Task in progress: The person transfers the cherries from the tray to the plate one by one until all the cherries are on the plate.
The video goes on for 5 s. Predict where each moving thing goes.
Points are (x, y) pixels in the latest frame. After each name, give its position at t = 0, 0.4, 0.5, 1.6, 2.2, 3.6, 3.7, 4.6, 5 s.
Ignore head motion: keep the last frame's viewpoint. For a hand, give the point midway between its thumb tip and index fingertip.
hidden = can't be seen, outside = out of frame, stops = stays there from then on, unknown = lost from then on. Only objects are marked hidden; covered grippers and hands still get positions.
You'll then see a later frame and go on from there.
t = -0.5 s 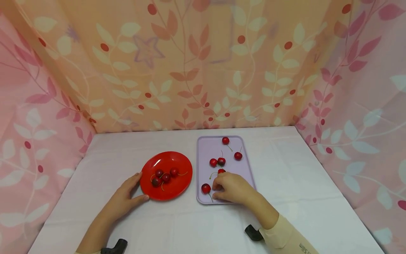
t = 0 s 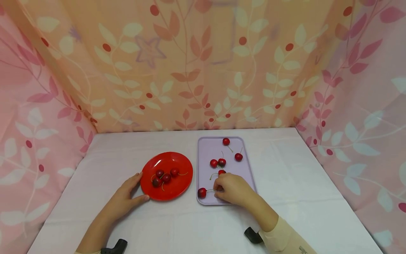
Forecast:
red cherry with stem: (202, 193) (202, 187) (202, 190) (209, 182) (195, 170) (159, 165) stops
right hand: (215, 195) (212, 193) (212, 192) (210, 179) (194, 166) (173, 158) (176, 157) (209, 172) (212, 177)

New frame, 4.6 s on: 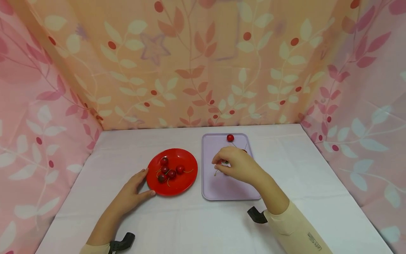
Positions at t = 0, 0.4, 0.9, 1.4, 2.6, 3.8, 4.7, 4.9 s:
red cherry with stem: (226, 169) (226, 169) (226, 169) hidden hidden (229, 168) (204, 161) (194, 159)
right hand: (214, 168) (217, 173) (216, 173) (216, 173) (217, 171) (229, 163) (207, 153) (197, 151)

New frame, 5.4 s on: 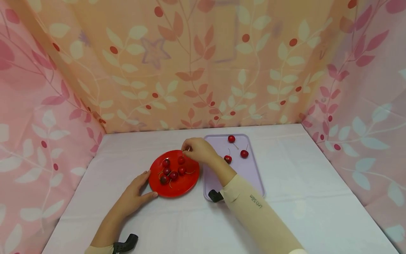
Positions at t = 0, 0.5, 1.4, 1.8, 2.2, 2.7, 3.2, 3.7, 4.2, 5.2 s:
red cherry with stem: (181, 160) (174, 166) stops
right hand: (182, 152) (177, 160) (182, 162) (196, 166) (209, 170) (220, 168) (226, 165) stops

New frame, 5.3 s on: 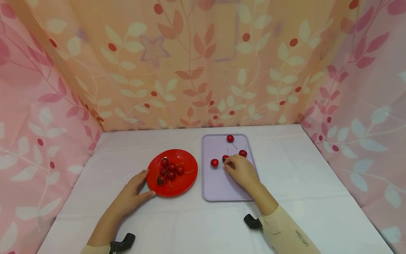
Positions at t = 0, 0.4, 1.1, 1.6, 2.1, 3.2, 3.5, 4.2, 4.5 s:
red cherry with stem: (214, 163) (211, 161) (199, 164) (180, 171) (173, 175) (179, 180) stops
right hand: (225, 167) (221, 165) (210, 168) (191, 173) (183, 174) (187, 177) (199, 174) (222, 169) (229, 164)

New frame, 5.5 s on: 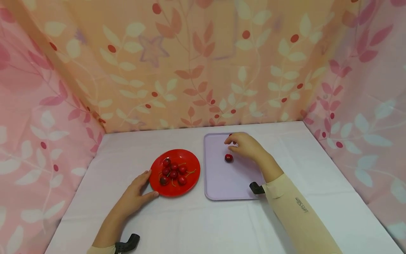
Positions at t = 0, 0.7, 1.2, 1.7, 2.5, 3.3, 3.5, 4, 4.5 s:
dark red cherry with stem: (228, 158) (228, 159) (226, 157) (219, 156) (192, 152) (177, 158) stops
right hand: (228, 146) (230, 150) (232, 152) (223, 154) (195, 148) (176, 153) (176, 154) (182, 150) (202, 148)

